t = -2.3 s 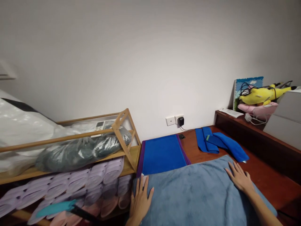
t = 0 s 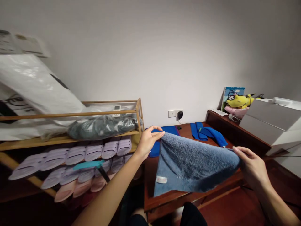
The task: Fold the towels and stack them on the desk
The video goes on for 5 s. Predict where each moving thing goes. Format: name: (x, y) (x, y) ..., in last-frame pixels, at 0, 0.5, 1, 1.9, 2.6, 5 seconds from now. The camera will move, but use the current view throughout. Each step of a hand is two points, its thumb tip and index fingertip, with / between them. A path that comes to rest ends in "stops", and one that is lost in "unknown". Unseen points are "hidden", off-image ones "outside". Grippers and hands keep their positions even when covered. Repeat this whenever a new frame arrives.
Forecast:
grey-blue towel with lettering: (193, 163) (174, 168) (174, 155) (173, 164) (173, 183) (170, 169)
left hand: (167, 133)/(163, 132) (138, 140)/(139, 135) (138, 139)/(137, 133) (128, 149)/(125, 148) (143, 154)/(140, 155) (151, 185)/(143, 198)
right hand: (234, 150)/(235, 148) (219, 139)/(218, 137) (209, 135)/(208, 125) (221, 139)/(220, 136) (195, 143)/(195, 146) (196, 176)/(203, 181)

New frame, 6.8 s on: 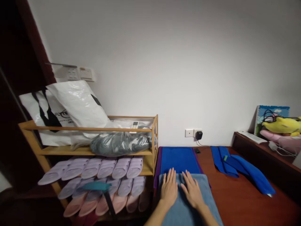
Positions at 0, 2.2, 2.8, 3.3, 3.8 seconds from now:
grey-blue towel with lettering: (187, 202) (188, 206) (186, 205) (187, 206) (188, 209)
left hand: (176, 185)/(175, 173) (160, 197)/(157, 198) (166, 175)/(162, 176) (169, 191)/(161, 194) (161, 186)/(161, 184)

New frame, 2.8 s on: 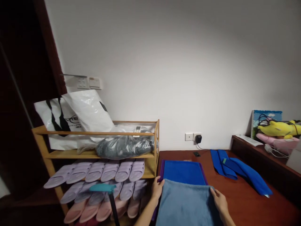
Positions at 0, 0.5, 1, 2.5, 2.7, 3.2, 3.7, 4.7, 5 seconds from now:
grey-blue towel with lettering: (187, 206) (188, 208) (189, 209) (187, 194) (187, 184) (184, 186) (184, 194) (187, 207) (188, 209)
purple towel: (162, 171) (162, 171) (162, 171) hidden hidden (161, 170) (159, 182) (158, 201) (158, 206)
left hand: (168, 177)/(164, 178) (170, 193)/(163, 195) (163, 187)/(163, 186) (164, 166)/(165, 168) (165, 158)/(166, 160) (176, 180)/(175, 170) (177, 202)/(175, 186) unknown
right hand: (211, 187)/(210, 190) (214, 203)/(215, 205) (219, 201)/(218, 200) (211, 174)/(211, 175) (207, 164)/(206, 165) (192, 178)/(194, 171) (193, 194)/(195, 184) outside outside

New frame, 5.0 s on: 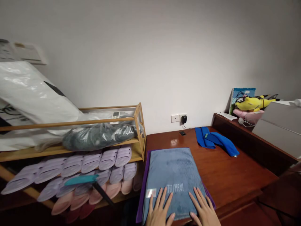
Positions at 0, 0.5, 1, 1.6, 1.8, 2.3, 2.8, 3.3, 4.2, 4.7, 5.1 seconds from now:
grey-blue towel with lettering: (173, 179) (171, 162) (171, 155) (168, 146) stops
bright blue towel: (226, 143) (226, 143) (226, 143) (226, 143) (226, 143) (226, 143) (222, 140) (202, 181) (194, 186) (179, 198) (179, 198)
purple towel: (144, 183) (146, 167) (147, 161) (147, 150) stops
left hand: (171, 212)/(173, 192) (170, 189)/(170, 174) (167, 186)/(167, 173) (166, 167)/(165, 159) (166, 167)/(165, 159) (164, 166)/(165, 159) (165, 167)/(165, 158) (181, 190)/(185, 178) (188, 199)/(188, 195) (160, 217)/(162, 219) (173, 200)/(172, 184)
right hand: (192, 212)/(190, 192) (187, 187)/(185, 173) (186, 183)/(186, 171) (183, 164)/(182, 157) (192, 161)/(190, 154) (223, 153)/(225, 153) (226, 135)/(225, 134) outside/(185, 199) (194, 180)/(198, 184) (163, 212)/(159, 200) (190, 203)/(184, 193)

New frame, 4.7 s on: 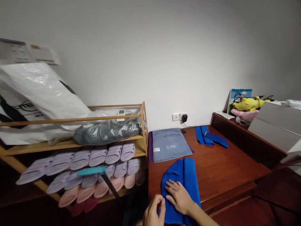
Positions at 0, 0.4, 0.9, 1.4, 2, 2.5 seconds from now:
bright blue towel: (182, 187) (180, 189) (180, 188) (184, 188) (190, 186) (189, 184)
left hand: (165, 201)/(166, 203) (176, 189)/(175, 176) (170, 196)/(169, 182) (169, 197)/(167, 183) (166, 198)/(165, 184) (163, 199)/(163, 184)
right hand: (168, 198)/(163, 189) (190, 192)/(185, 184) (192, 186)/(188, 174) (199, 188)/(197, 176) (189, 187)/(186, 174) (213, 179)/(212, 168)

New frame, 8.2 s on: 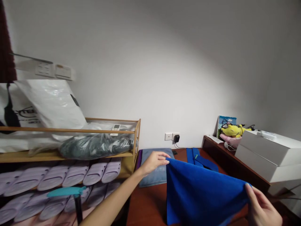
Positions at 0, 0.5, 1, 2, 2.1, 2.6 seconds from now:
bright blue towel: (200, 191) (180, 203) (174, 203) (160, 190) (159, 188) (159, 187)
left hand: (170, 163)/(170, 159) (148, 169)/(149, 164) (134, 173)/(134, 175) (144, 168)/(140, 173) (143, 168)/(140, 173) (154, 179)/(155, 170)
right hand: (246, 187)/(245, 186) (225, 183)/(223, 176) (223, 185)/(222, 179) (181, 170)/(183, 173) (179, 170)/(181, 173) (160, 178)/(161, 171)

